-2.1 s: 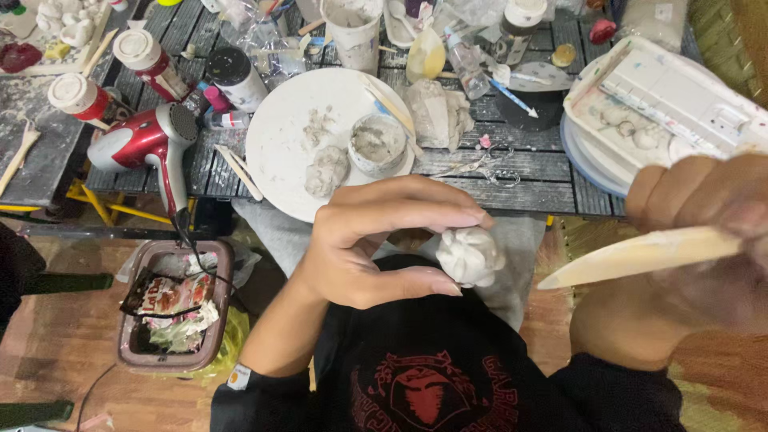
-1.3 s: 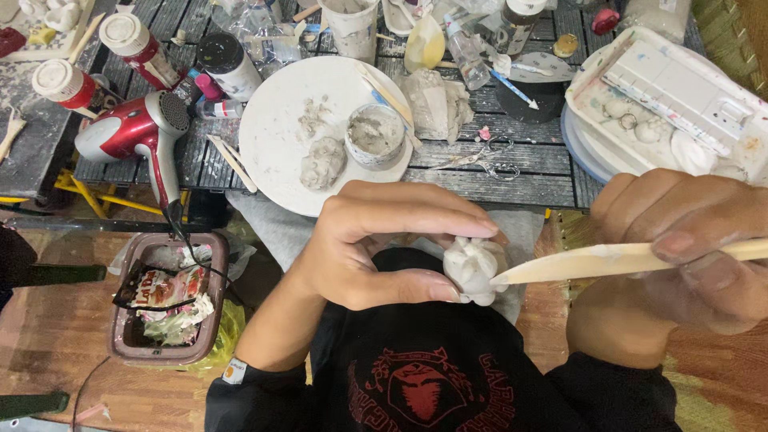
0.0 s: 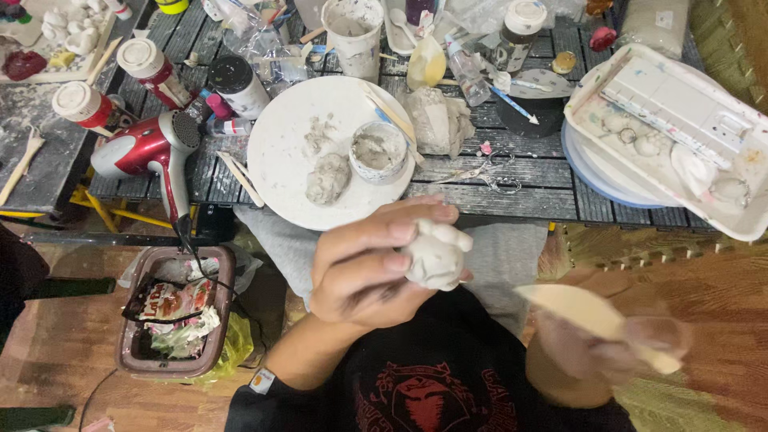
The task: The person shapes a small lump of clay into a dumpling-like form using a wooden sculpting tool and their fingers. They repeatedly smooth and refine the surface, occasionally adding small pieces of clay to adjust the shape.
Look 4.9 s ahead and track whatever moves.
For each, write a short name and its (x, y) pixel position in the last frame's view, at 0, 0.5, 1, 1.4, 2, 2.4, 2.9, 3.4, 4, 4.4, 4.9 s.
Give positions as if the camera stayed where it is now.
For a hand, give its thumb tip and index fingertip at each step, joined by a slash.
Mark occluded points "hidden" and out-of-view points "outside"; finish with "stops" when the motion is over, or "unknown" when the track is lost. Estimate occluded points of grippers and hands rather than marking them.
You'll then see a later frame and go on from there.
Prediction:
small sculpted gray clay figure: (437, 254) (437, 226) (433, 216) (432, 212) (436, 222) (440, 226) (444, 231) stops
wooden sculpting knife: (600, 322) (574, 292) (570, 295) (583, 288) (578, 280) (590, 279) (582, 260) (577, 258) (575, 256) (591, 265) (588, 281)
left hand: (467, 282)/(409, 253) (458, 242)/(409, 223) (445, 231)/(407, 217) (438, 228)/(408, 206) (441, 241)/(416, 208) (450, 246)/(423, 210) (449, 253)/(427, 217) (443, 254)/(428, 216) (457, 260)/(432, 214) (455, 258)/(430, 215) (455, 259)/(425, 225)
right hand: (656, 368)/(647, 331) (608, 311)/(576, 282) (572, 310)/(572, 275) (587, 293)/(576, 260) (596, 280)/(563, 257) (616, 277)/(588, 258) (613, 248)/(579, 245) (608, 246)/(578, 246) (604, 242)/(573, 247) (628, 256)/(595, 248) (624, 275)/(598, 264)

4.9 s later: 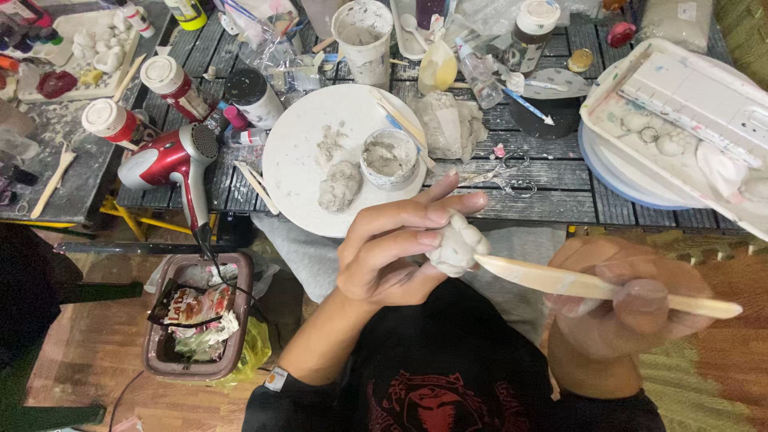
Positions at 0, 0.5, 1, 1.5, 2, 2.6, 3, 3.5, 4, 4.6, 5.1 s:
small sculpted gray clay figure: (456, 244) (457, 243) (457, 245) (449, 243) (435, 236) (450, 279) (451, 270) (452, 274) (455, 278) (459, 280) (460, 286)
wooden sculpting knife: (607, 288) (594, 281) (610, 291) (553, 324) (643, 330) (626, 316) (606, 328) (611, 321) (608, 321) (607, 326) (616, 326)
left hand: (467, 266)/(435, 233) (460, 269)/(437, 237) (456, 265)/(435, 239) (461, 265)/(430, 237) (415, 255)/(439, 175) (429, 300)/(463, 204) (434, 299)/(458, 196) (431, 302)/(458, 202) (434, 305)/(466, 203) (435, 306)/(466, 208) (438, 311)/(470, 209)
right hand: (645, 282)/(618, 270) (627, 288)/(599, 270) (630, 294)/(603, 269) (515, 352)/(549, 320) (650, 354)/(652, 329) (663, 314)/(636, 296) (635, 336)/(608, 311) (641, 327)/(624, 310) (635, 321)/(615, 307) (629, 332)/(608, 314) (648, 328)/(630, 310)

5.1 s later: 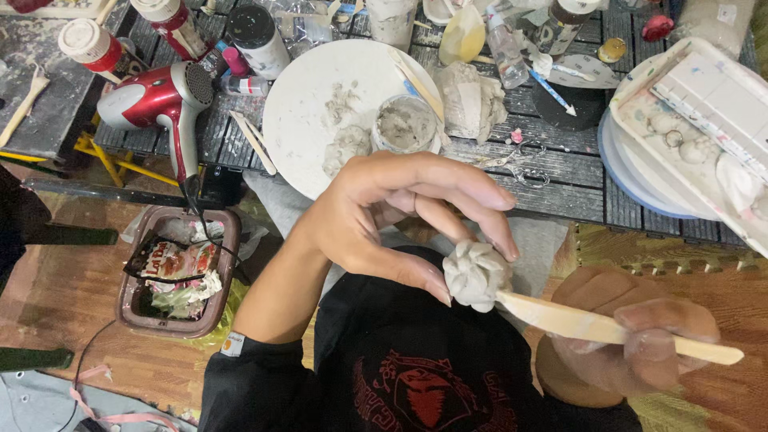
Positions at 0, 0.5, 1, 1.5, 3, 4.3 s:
small sculpted gray clay figure: (476, 275) (476, 275) (473, 272) (455, 284) (453, 278) (449, 267)
wooden sculpting knife: (618, 330) (613, 326) (619, 324) (612, 340) (601, 331) (600, 288)
left hand: (447, 298)/(500, 195) (446, 297)/(499, 194) (445, 292)/(497, 189) (416, 286)/(496, 187) (422, 289)/(496, 186) (414, 264)/(492, 165)
right hand: (652, 335)/(635, 315) (639, 330)/(612, 313) (657, 328)/(637, 311) (594, 344)/(610, 326) (622, 319)/(594, 310) (637, 281)/(604, 272)

